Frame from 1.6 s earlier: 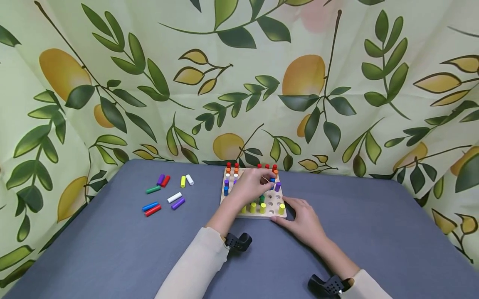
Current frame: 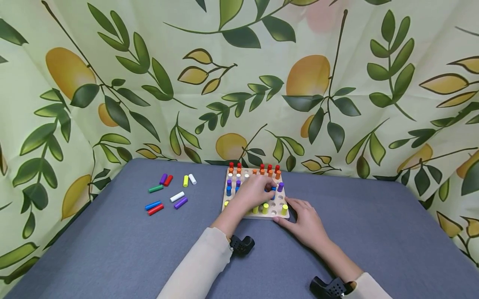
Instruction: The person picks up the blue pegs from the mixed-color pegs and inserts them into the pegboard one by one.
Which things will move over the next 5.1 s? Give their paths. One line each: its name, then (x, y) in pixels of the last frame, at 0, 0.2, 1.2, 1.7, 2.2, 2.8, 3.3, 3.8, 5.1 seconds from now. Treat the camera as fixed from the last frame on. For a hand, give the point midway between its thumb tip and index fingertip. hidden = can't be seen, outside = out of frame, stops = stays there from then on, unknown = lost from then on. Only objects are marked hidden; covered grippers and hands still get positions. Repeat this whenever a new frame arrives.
blue peg: (153, 205) (153, 205) (153, 205) (153, 205) (155, 204) (156, 202) (157, 202) (157, 201) (205, 184)
left hand: (278, 191) (278, 191) (264, 186) (220, 192) (171, 192) (162, 205) (162, 205) (162, 204) (209, 188)

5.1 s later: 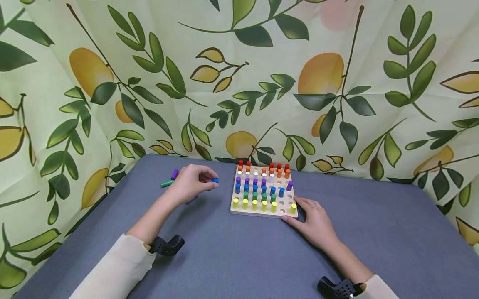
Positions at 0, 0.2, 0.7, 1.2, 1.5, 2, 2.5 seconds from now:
blue peg: (215, 180) (229, 180) (262, 181) (281, 182) (291, 183) (293, 190) (291, 191)
left hand: (219, 185) (233, 184) (264, 185) (287, 186) (297, 186) (298, 189) (297, 191)

